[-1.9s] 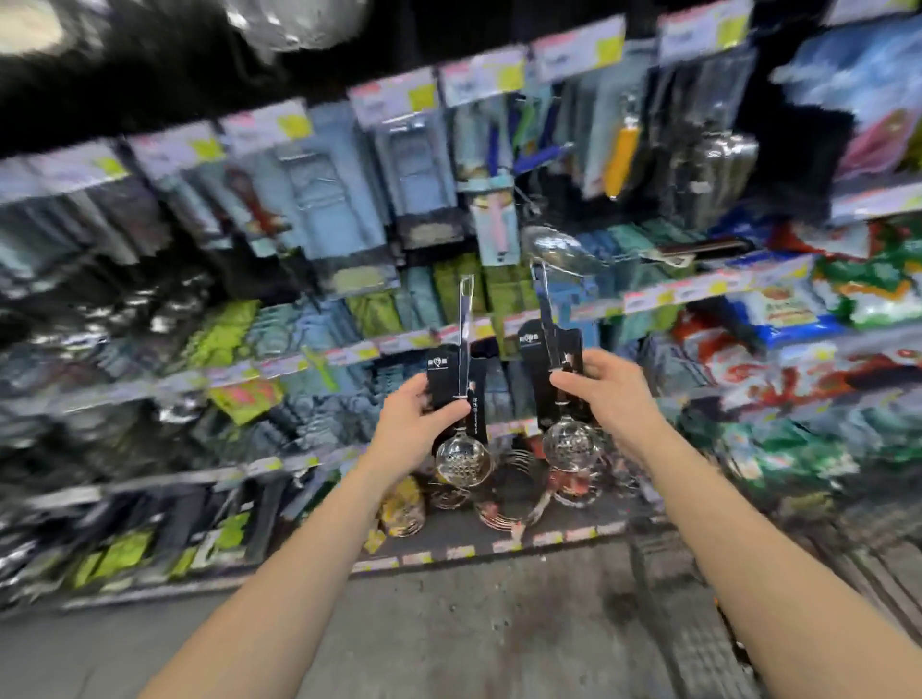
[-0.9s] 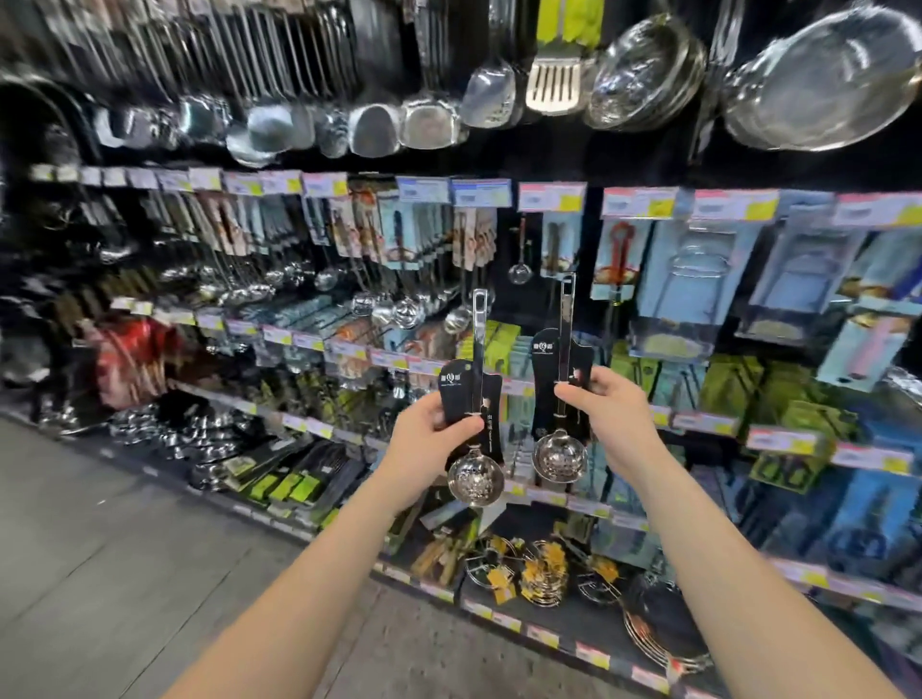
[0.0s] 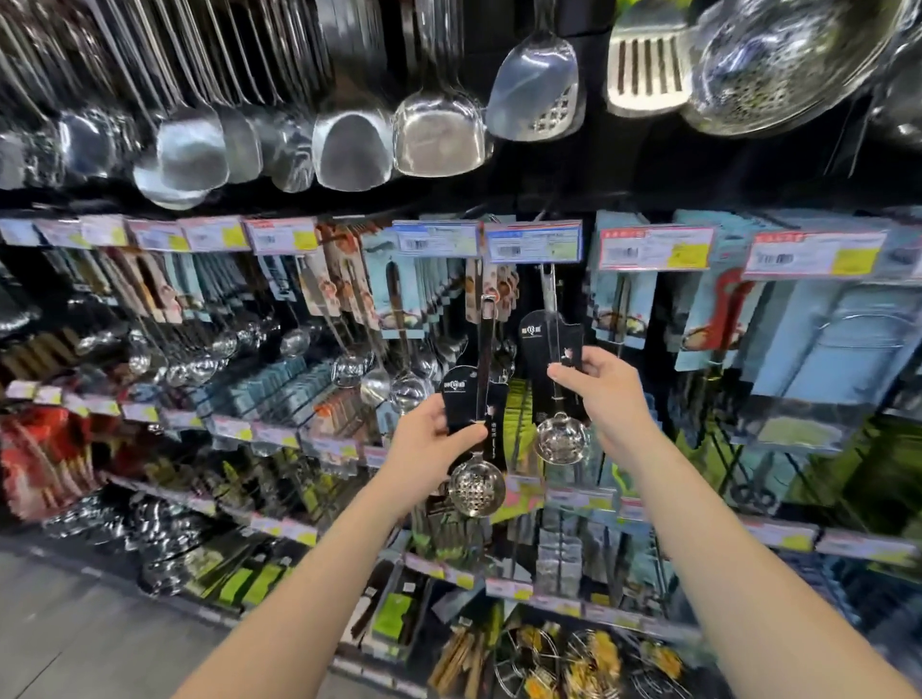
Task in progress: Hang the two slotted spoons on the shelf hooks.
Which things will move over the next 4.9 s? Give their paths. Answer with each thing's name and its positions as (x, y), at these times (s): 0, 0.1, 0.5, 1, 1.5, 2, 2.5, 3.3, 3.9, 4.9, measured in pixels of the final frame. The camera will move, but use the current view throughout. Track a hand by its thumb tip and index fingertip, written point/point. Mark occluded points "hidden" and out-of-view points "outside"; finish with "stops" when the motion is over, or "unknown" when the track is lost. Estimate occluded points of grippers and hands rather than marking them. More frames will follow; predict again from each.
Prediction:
slotted spoon with black card: (556, 368) (540, 362) (499, 363) (484, 349) (508, 331) (528, 301) (515, 281) (515, 281) (515, 281) hidden
slotted spoon with black card: (480, 411) (470, 403) (439, 376) (434, 375) (455, 363) (474, 360) (492, 362) (507, 348) (508, 348) (536, 314)
left hand: (483, 427)/(477, 406) (476, 419)/(471, 398) (457, 394)/(456, 374) (456, 397)/(456, 372) (472, 388)/(472, 362) (482, 384)/(483, 361) (499, 386)/(501, 363) (521, 374)/(521, 346) (524, 369)/(522, 341) (539, 321)/(520, 321)
right hand: (549, 369)/(549, 357) (540, 364)/(541, 351) (524, 369)/(526, 354) (519, 350)/(518, 336) (521, 330)/(536, 325) (533, 307)/(542, 302) (554, 354)/(541, 339) (527, 338)/(529, 319) (528, 328)/(526, 309) (542, 292)/(548, 311)

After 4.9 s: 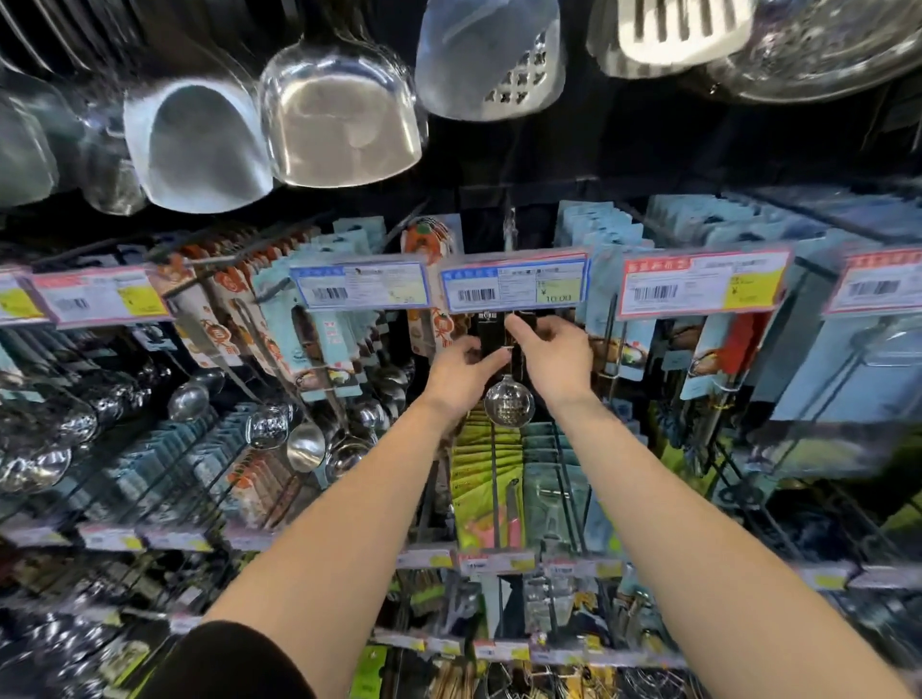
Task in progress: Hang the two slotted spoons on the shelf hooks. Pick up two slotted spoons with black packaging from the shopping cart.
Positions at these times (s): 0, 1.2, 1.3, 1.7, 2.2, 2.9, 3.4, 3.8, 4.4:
left hand: (508, 351)/(483, 349) outside outside outside outside outside outside outside outside
right hand: (510, 316)/(519, 338) outside outside unknown

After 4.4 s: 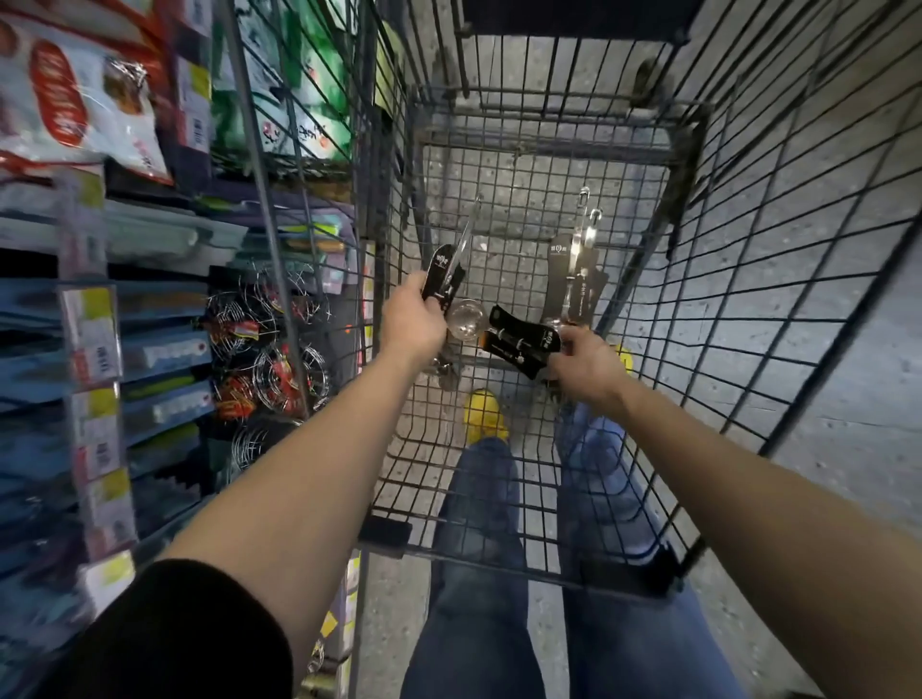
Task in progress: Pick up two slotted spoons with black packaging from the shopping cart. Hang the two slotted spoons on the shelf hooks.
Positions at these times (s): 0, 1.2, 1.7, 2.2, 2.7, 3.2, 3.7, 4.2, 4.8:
slotted spoon with black card: (444, 288) (464, 289) (452, 303) (409, 316) (383, 364) (226, 523) outside outside outside
slotted spoon with black and orange card: (521, 343) (552, 322) (531, 381) (529, 423) (488, 563) (382, 618) outside outside outside
left hand: (429, 299)/(432, 279) (463, 312)/(457, 286) (453, 334)/(447, 300) (420, 360)/(398, 323) (434, 461)/(363, 353) outside/(134, 472) outside outside outside
right hand: (553, 355)/(547, 338) (553, 230)/(546, 254) (527, 229)/(528, 268) (499, 178)/(529, 269) unknown

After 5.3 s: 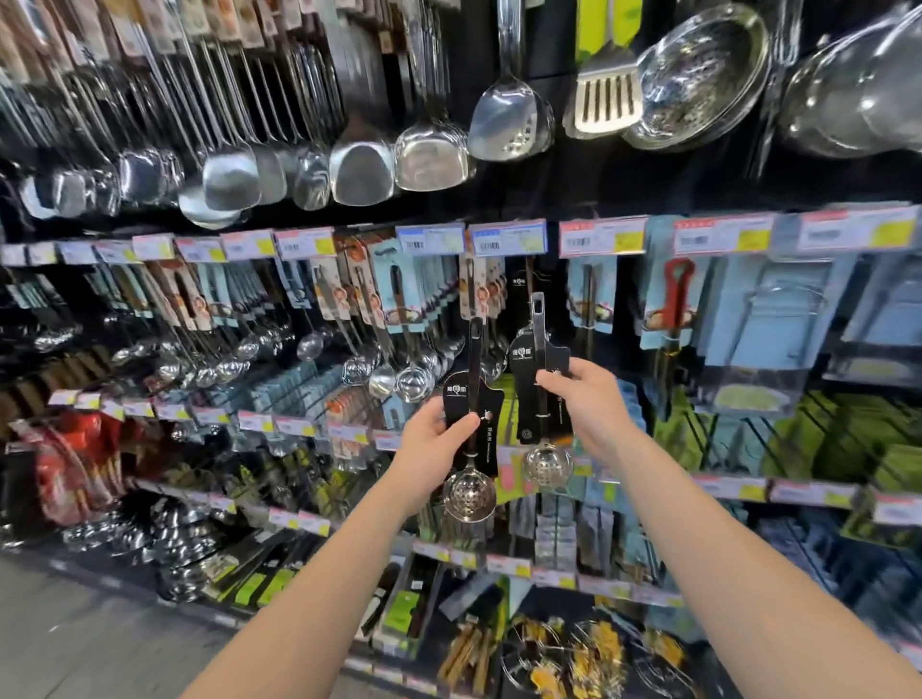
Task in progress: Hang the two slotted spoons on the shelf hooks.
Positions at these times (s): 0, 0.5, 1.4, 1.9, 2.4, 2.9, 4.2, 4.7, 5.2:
slotted spoon with black card: (473, 421) (476, 389) (470, 366) (478, 370) (493, 348) (514, 334) (517, 325) (520, 329) (523, 338)
slotted spoon with black and orange card: (542, 389) (529, 327) (509, 315) (511, 303) (520, 296) (494, 268) stops
left hand: (472, 418)/(477, 406) (484, 379)/(477, 370) (470, 364)/(473, 356) (479, 369)/(481, 364) (493, 347)/(496, 340) (515, 330)/(518, 327) (514, 316)/(515, 319) (517, 314)/(522, 312) (519, 331)/(521, 331)
right hand: (537, 376)/(528, 371) (527, 320)/(523, 316) (515, 310)/(511, 303) (516, 295)/(515, 298) (539, 316)/(552, 319) (521, 323)/(521, 325) (528, 307)/(524, 304) (529, 304)/(530, 316) (531, 324)/(527, 324)

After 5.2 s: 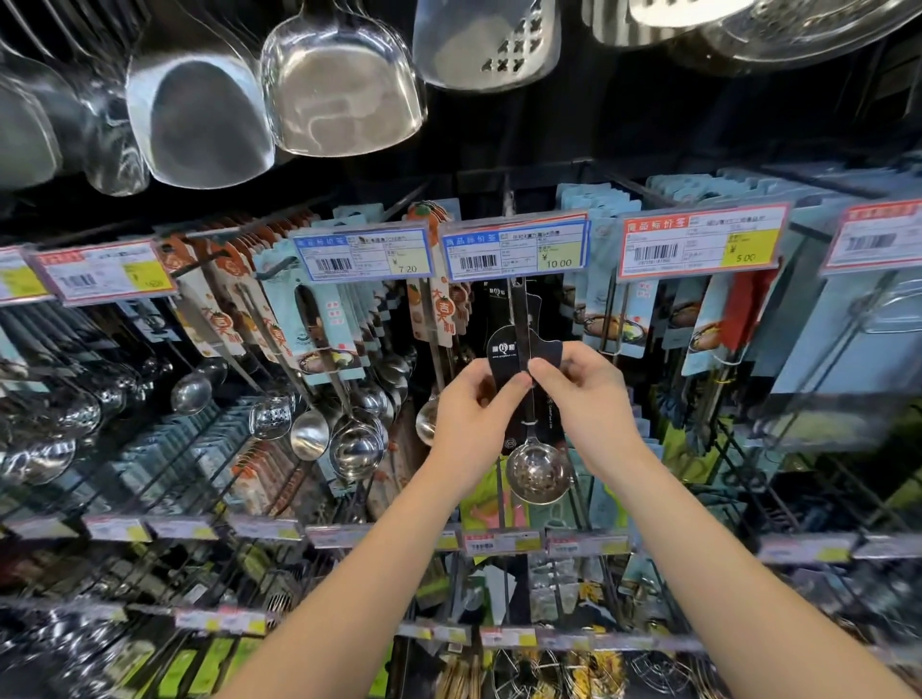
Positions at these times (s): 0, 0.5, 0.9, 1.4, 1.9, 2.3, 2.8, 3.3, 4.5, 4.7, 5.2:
left hand: (520, 375)/(521, 373) (517, 389)/(519, 380) (522, 393)/(525, 376) (516, 374)/(521, 359) (520, 386)/(524, 369) (518, 394)/(523, 377) (522, 386)/(527, 372) (510, 370)/(514, 362) (517, 391)/(524, 374) (518, 388)/(524, 372) (521, 373)/(526, 359)

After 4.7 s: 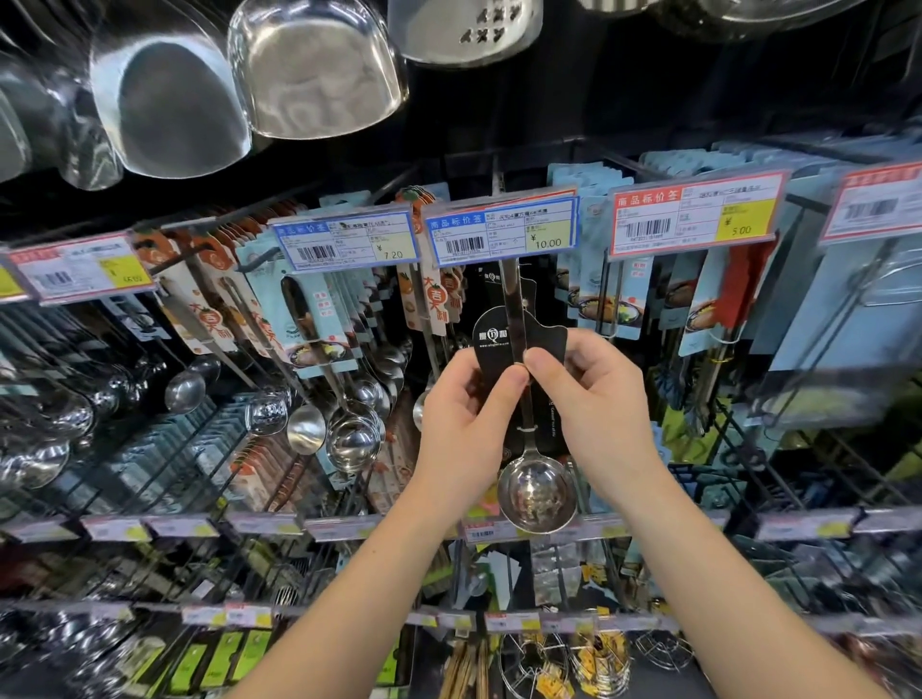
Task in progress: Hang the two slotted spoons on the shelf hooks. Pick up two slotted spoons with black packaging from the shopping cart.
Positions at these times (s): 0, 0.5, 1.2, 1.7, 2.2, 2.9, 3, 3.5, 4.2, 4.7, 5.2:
slotted spoon with black card: (521, 386) (525, 378) (504, 315) (491, 322) (491, 322) hidden hidden hidden hidden hidden hidden
left hand: (512, 373)/(517, 358) (515, 359)/(520, 344) (502, 297)/(478, 298) (593, 421)/(585, 387) outside unknown
right hand: (532, 351)/(526, 342) (534, 340)/(525, 331) (523, 296)/(536, 296) (660, 416)/(654, 394) outside unknown

